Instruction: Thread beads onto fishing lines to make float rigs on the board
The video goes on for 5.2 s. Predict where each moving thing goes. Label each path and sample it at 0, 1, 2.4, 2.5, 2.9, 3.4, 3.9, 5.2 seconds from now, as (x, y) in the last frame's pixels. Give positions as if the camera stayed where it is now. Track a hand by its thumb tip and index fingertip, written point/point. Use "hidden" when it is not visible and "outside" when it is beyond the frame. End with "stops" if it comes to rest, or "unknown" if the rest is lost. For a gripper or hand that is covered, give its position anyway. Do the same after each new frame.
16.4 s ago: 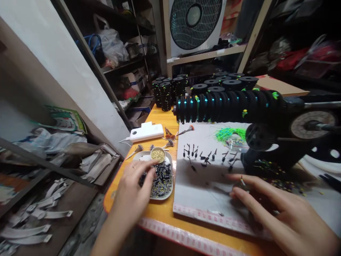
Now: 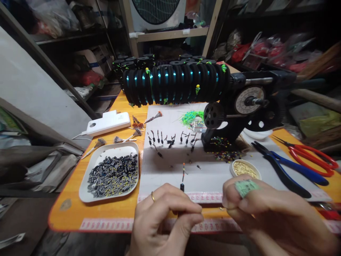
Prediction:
fishing line rig with black sinker and beads: (182, 187) (192, 188) (185, 184) (184, 181) (182, 183) (191, 178) (184, 184) (182, 184)
left hand: (197, 211)/(201, 215) (212, 221)/(216, 216) (196, 202)/(199, 214) (193, 204)/(202, 211) (199, 211)/(206, 217) (209, 204)/(192, 214) (193, 208)/(198, 215) (202, 218)/(201, 224)
right hand: (232, 204)/(239, 217) (222, 218)/(234, 250) unknown

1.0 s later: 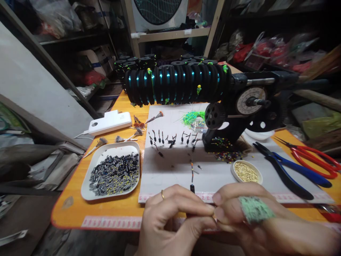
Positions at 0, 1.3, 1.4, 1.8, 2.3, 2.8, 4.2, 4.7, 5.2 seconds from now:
fishing line rig with black sinker and beads: (192, 188) (186, 183) (184, 181) (183, 183) (191, 177) (185, 183) (183, 183) (190, 183) (197, 183)
left hand: (212, 220)/(216, 216) (196, 201)/(199, 213) (194, 203)/(202, 210) (199, 210)/(206, 216) (209, 203)/(192, 213) (193, 208)/(198, 214) (202, 217)/(201, 223) unknown

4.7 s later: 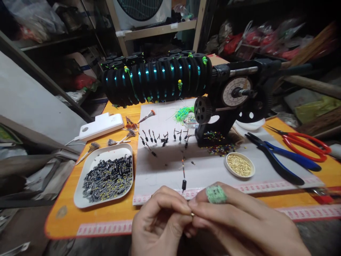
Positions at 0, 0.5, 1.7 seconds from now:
fishing line rig with black sinker and beads: (180, 182) (187, 181) (188, 172)

